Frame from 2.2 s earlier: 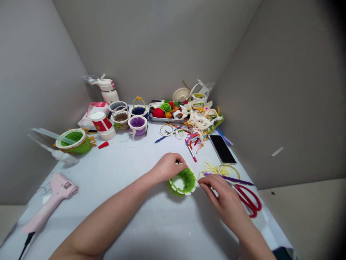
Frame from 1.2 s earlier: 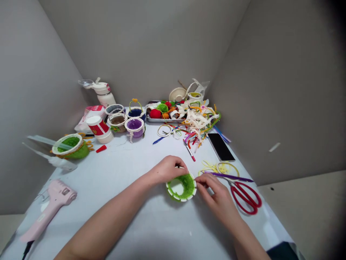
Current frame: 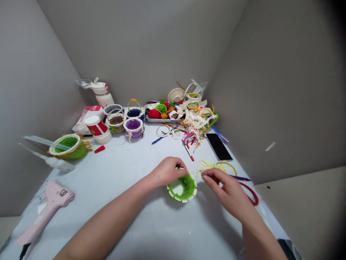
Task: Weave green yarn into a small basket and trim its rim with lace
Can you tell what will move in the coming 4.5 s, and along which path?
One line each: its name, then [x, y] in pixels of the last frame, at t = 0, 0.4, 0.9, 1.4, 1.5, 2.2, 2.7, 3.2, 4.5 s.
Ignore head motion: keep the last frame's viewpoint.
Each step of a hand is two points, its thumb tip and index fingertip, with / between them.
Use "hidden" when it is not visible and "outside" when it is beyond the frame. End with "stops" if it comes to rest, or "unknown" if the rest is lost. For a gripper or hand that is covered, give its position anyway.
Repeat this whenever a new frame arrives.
small green yarn basket: [182, 187] [181, 186] [181, 178] [181, 174] [180, 165] [179, 147] [179, 151] [180, 152] [180, 159]
left hand: [186, 172]/[187, 174] [184, 169]/[185, 170] [173, 158]/[176, 153] [181, 194]/[181, 165] [180, 185]/[178, 159] [178, 155]/[177, 146] [180, 160]/[172, 147] [182, 167]/[174, 146] [181, 169]/[176, 147]
right hand: [204, 178]/[202, 180] [192, 179]/[196, 184] [199, 166]/[196, 167] [181, 192]/[181, 165] [180, 182]/[179, 161] [182, 156]/[182, 144] [188, 155]/[196, 141] [188, 155]/[187, 155] [182, 161]/[183, 168]

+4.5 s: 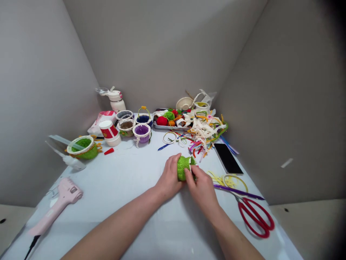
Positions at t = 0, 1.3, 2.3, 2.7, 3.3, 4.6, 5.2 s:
small green yarn basket: [185, 168] [185, 163] [193, 166] [193, 166] [194, 167] [180, 151] [182, 153]
left hand: [186, 178]/[182, 155] [180, 162]/[178, 156] [186, 173]/[182, 160] [185, 175]/[183, 161] [182, 177]/[187, 166] [174, 156]/[182, 156] [175, 159]/[185, 158]
right hand: [187, 170]/[188, 178] [190, 168]/[189, 171] [189, 170]/[198, 158] [192, 167]/[200, 157] [193, 166]/[199, 158] [196, 165]/[195, 151] [196, 166]/[196, 162]

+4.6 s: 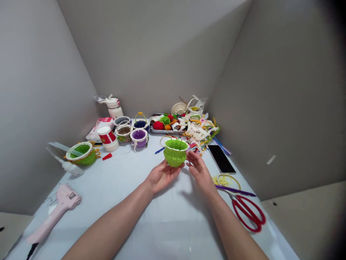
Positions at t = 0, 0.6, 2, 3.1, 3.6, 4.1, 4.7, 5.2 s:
small green yarn basket: [176, 153] [177, 155] [181, 158] [179, 158] [181, 159] [175, 157] [173, 159] [176, 161]
left hand: [170, 158]/[177, 158] [171, 161]/[181, 160] [173, 162]/[179, 159] [174, 163]/[180, 163] [174, 163]/[181, 159] [171, 161]/[179, 161] [173, 166]/[176, 166] [174, 166]/[179, 167]
right hand: [190, 165]/[189, 153] [190, 166]/[190, 162] [188, 166]/[188, 167] [190, 168]/[189, 166] [189, 166]/[189, 167] [193, 165]/[193, 162] [185, 170]/[185, 168] [187, 168]/[187, 169]

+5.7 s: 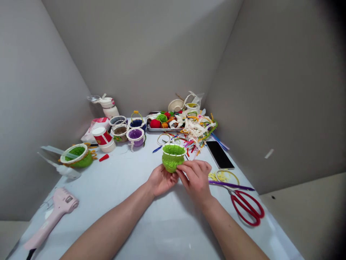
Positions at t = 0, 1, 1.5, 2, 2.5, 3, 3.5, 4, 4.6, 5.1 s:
small green yarn basket: [173, 158] [167, 161] [163, 160] [166, 163] [162, 162] [165, 159] [168, 159] [170, 158] [165, 157] [170, 165]
left hand: [170, 163]/[175, 164] [171, 167]/[173, 167] [171, 167]/[171, 167] [172, 168]/[171, 171] [173, 170]/[173, 172] [170, 166]/[173, 166] [170, 164]/[173, 165] [168, 162]/[173, 162] [169, 164]/[172, 163] [175, 168]/[178, 174]
right hand: [180, 168]/[179, 168] [178, 170]/[177, 171] [182, 170]/[181, 167] [179, 171]/[178, 172] [182, 171]/[181, 170] [181, 171]/[179, 169] [180, 171]/[178, 169] [178, 170]/[177, 169] [176, 172]/[184, 159] [170, 183]/[180, 152]

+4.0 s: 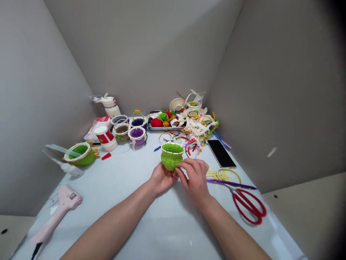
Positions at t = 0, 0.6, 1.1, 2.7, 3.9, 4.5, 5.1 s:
small green yarn basket: [172, 157] [166, 156] [172, 164] [180, 168] [178, 160] [173, 157] [169, 157]
left hand: [170, 161]/[175, 161] [170, 162]/[174, 162] [176, 167]/[180, 172] [177, 164]/[181, 170] [183, 172]/[168, 143] [167, 151]/[167, 145] [173, 159]/[161, 139]
right hand: [179, 168]/[178, 167] [178, 170]/[185, 157] [172, 181]/[182, 151] [195, 158]/[186, 154] [191, 156]/[188, 158] [196, 154]/[192, 156] [188, 161]/[185, 160]

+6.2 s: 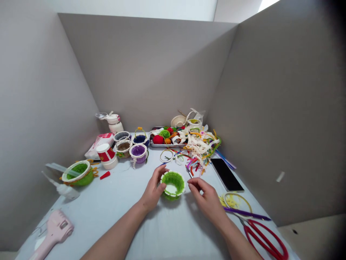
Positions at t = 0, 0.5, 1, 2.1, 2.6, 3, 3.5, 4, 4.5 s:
white lace strip: hidden hidden [151, 123] [205, 223] [193, 194] [175, 158] [166, 164] [178, 163] [177, 170]
left hand: [164, 183]/[166, 166] [158, 172]/[160, 166] [157, 170]/[159, 166] [198, 226]/[197, 234] [163, 188]/[163, 195] [147, 164]/[150, 165] [146, 171]/[147, 170] [165, 159]/[167, 156] [179, 169]/[176, 176]
right hand: [190, 185]/[188, 186] [170, 132]/[169, 134] [151, 118]/[152, 115] [212, 224]/[208, 222] [218, 202]/[216, 205] [196, 161]/[192, 165] [177, 151]/[178, 156] [183, 160]/[179, 154] [182, 169]/[178, 165]

